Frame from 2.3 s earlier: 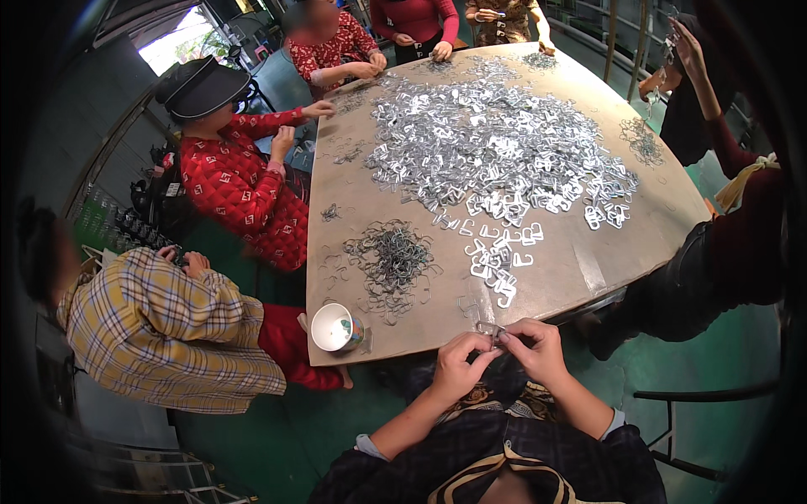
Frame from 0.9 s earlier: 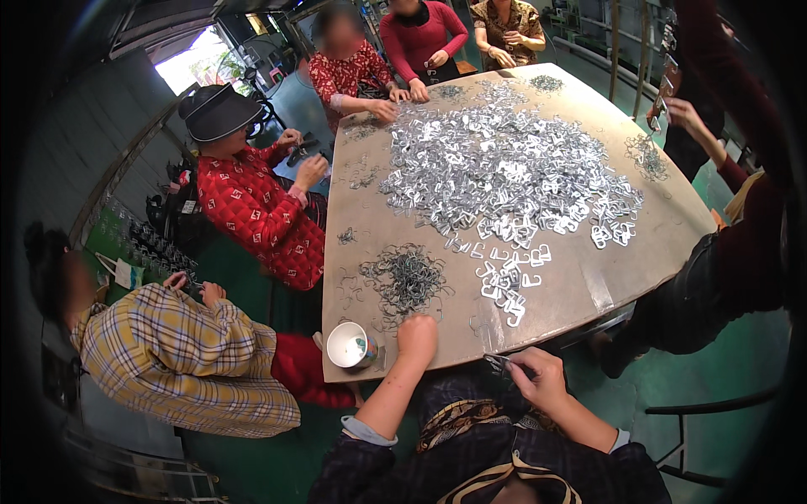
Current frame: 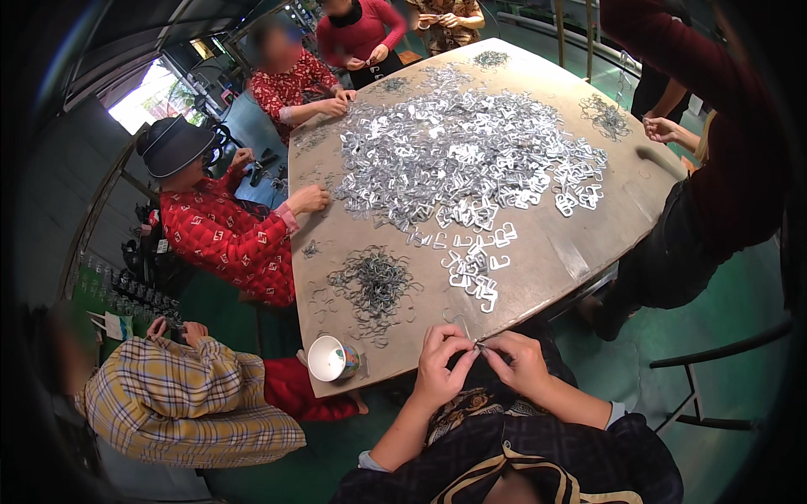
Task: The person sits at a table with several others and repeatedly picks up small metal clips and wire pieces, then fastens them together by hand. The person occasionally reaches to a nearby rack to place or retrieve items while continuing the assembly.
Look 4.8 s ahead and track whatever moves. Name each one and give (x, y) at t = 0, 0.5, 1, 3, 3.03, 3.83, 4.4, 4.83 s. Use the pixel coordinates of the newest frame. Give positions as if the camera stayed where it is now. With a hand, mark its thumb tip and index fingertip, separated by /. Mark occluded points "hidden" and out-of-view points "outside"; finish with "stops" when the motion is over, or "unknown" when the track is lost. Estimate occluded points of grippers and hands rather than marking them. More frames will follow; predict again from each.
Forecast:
long chain of silver clips: (478, 348) (484, 340) (497, 336) hidden hidden hidden hidden hidden
thin wire hook: (468, 333) (480, 333) (497, 330) hidden hidden hidden hidden hidden
left hand: (473, 352)/(469, 347) (477, 344)/(472, 340) (490, 343)/(487, 336) (431, 315)/(423, 304) stops

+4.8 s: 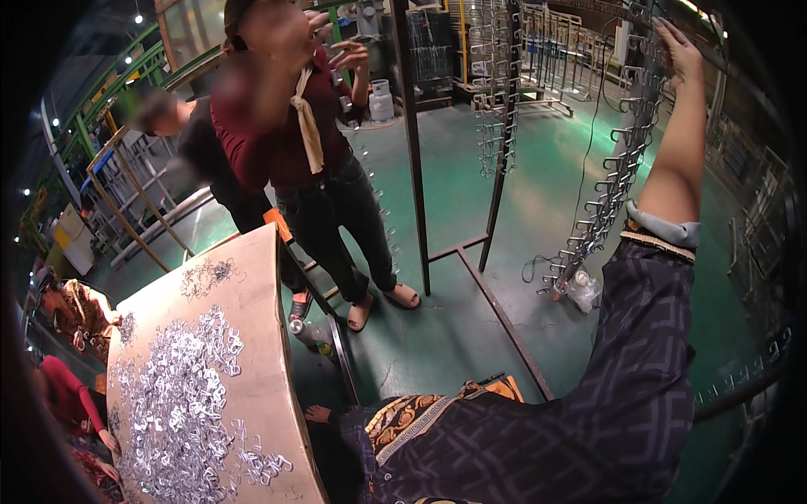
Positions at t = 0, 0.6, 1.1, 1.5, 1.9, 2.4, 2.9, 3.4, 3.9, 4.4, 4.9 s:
short chain of silver clips: hidden hidden (555, 283) (547, 282) (543, 281) (557, 284) (519, 284) (435, 309) (330, 391) (324, 469) (326, 475)
left hand: outside outside outside outside outside outside outside outside outside (334, 473)/(315, 474) (334, 484)/(327, 485)
right hand: (657, 21)/(658, 16) (631, 268)/(630, 268) (554, 275)/(559, 270) (546, 274)/(552, 271) (545, 275)/(550, 275) (560, 281)/(564, 279) (522, 285)/(526, 282) (436, 304)/(439, 302) (335, 388)/(332, 384) (332, 465)/(325, 464) (319, 463)/(310, 461)

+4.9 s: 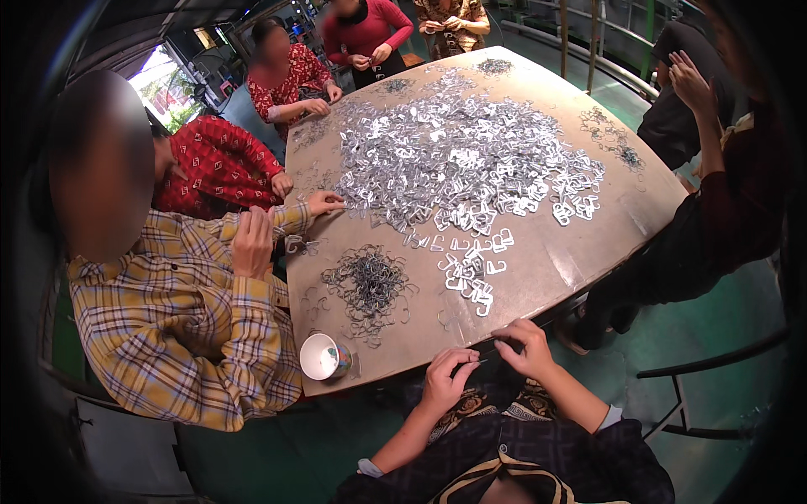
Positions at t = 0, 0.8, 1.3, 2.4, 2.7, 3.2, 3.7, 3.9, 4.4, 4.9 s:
short chain of silver clips: (484, 355) (476, 371) (473, 364) (470, 354) (467, 356) (474, 357) (478, 356) (479, 359) (474, 369) (470, 364)
thin wire hook: (480, 359) (479, 367) (473, 361) (468, 348) hidden hidden hidden hidden hidden hidden
flat silver clip: (484, 305) (470, 312) (464, 316) (456, 339) (459, 349) (469, 353) (474, 351) (476, 355) (473, 367) (469, 360)
left hand: (475, 365)/(472, 359) (474, 370)/(468, 368) (473, 365)/(467, 363) (472, 358)/(466, 356) (473, 364)/(466, 361) (472, 368)/(466, 359) (423, 327)/(424, 320) (409, 313)/(411, 302) (403, 320)/(402, 318) (404, 326)/(405, 319)
right hand: (497, 345)/(497, 335) (478, 318)/(478, 308) (475, 320)/(468, 311) (468, 337)/(459, 326) (475, 351)/(466, 343) (481, 357)/(475, 342) (487, 356)/(482, 343) (488, 360)/(483, 347) (484, 370)/(480, 358) (479, 365)/(475, 353)

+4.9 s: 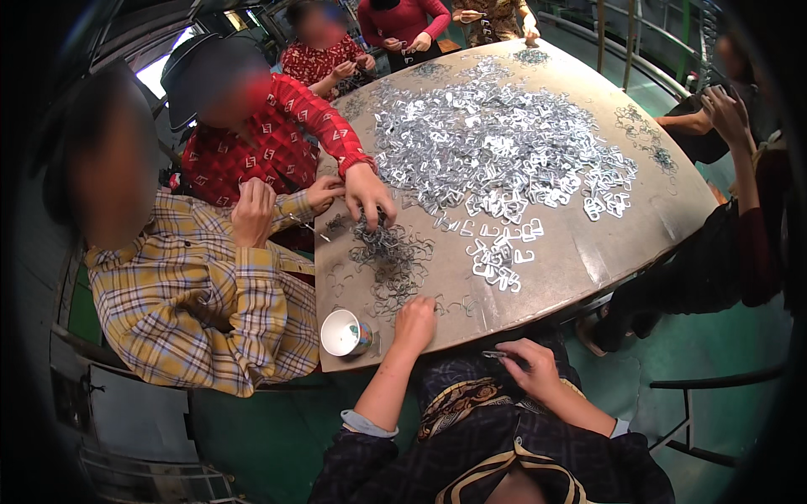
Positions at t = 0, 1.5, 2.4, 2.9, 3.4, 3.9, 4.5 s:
short chain of silver clips: (494, 358) (498, 343) (498, 329) (493, 336) (495, 337) (494, 334) (491, 332)
thin wire hook: (435, 300) (500, 340) (496, 323) hidden hidden hidden hidden
flat silver clip: hidden (520, 264) (498, 313) (495, 325) stops
thin wire hook: hidden hidden hidden hidden hidden (435, 294) (473, 326)
left hand: (429, 312)/(431, 305) (491, 340)/(489, 339) (495, 338)/(492, 333) (483, 338)/(481, 329) (436, 295)/(434, 294) (434, 299)/(430, 297) (470, 330)/(468, 327)
right hand: (503, 359)/(501, 347) (514, 277)/(520, 261) (501, 320)/(497, 305) (500, 332)/(497, 317) (505, 334)/(500, 322) (503, 338)/(498, 321) (499, 338)/(499, 314)

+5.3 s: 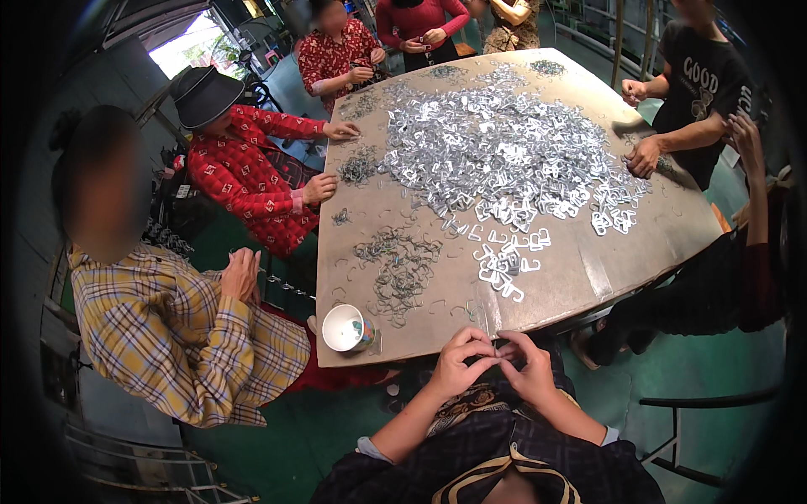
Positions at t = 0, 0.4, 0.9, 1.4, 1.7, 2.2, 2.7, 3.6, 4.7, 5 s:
short chain of silver clips: (496, 353) (488, 360) (473, 366) (474, 365) (477, 366) (484, 345) (483, 348) (489, 349) (486, 368) (486, 372)
thin wire hook: (492, 343) (489, 354) (477, 356) (477, 358) (480, 361) hidden hidden hidden hidden hidden
flat silver clip: (512, 292) (512, 292) (502, 291) (493, 287) (512, 289) (478, 330) (481, 342) (486, 343) (486, 362) (485, 367)
left hand: (494, 361)/(494, 354) (481, 362)/(479, 357) (471, 365)/(467, 360) (473, 366)/(468, 363) (475, 366)/(473, 363) (483, 356)/(480, 352) (487, 359)/(484, 353) (428, 313)/(426, 310) stops
right hand: (500, 363)/(501, 334) (517, 330)/(521, 313) (495, 301)/(509, 293) (494, 300)/(501, 289) (514, 292)/(513, 285) (490, 331)/(494, 325) (493, 348)/(494, 339) (497, 350)/(501, 344) (496, 368)/(498, 360) (496, 372)/(498, 364)

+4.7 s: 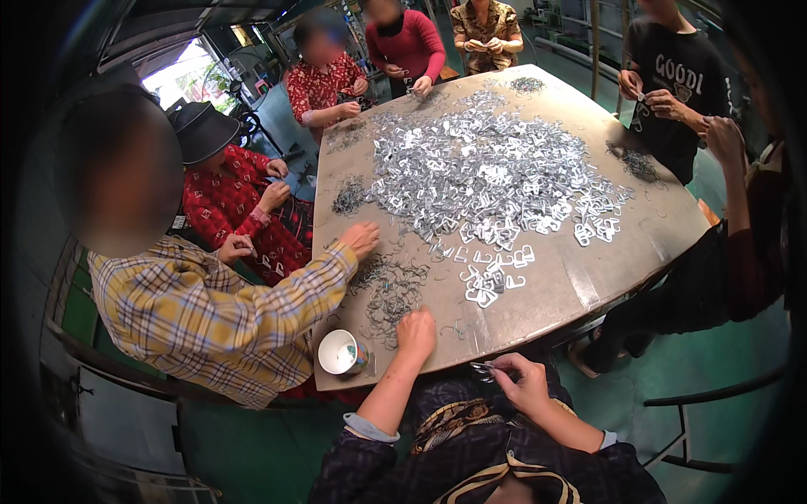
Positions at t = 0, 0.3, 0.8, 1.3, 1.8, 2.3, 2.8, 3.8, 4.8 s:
thin wire hook: hidden hidden hidden (438, 334) hidden hidden hidden (431, 337) (483, 360)
left hand: (423, 322)/(422, 319) (422, 323)/(422, 322) (424, 338)/(424, 336) (428, 340)/(427, 336) (430, 339)/(429, 339) (426, 333)/(426, 333) (424, 333)/(424, 331) (426, 339)/(424, 338) (480, 374)/(477, 368)

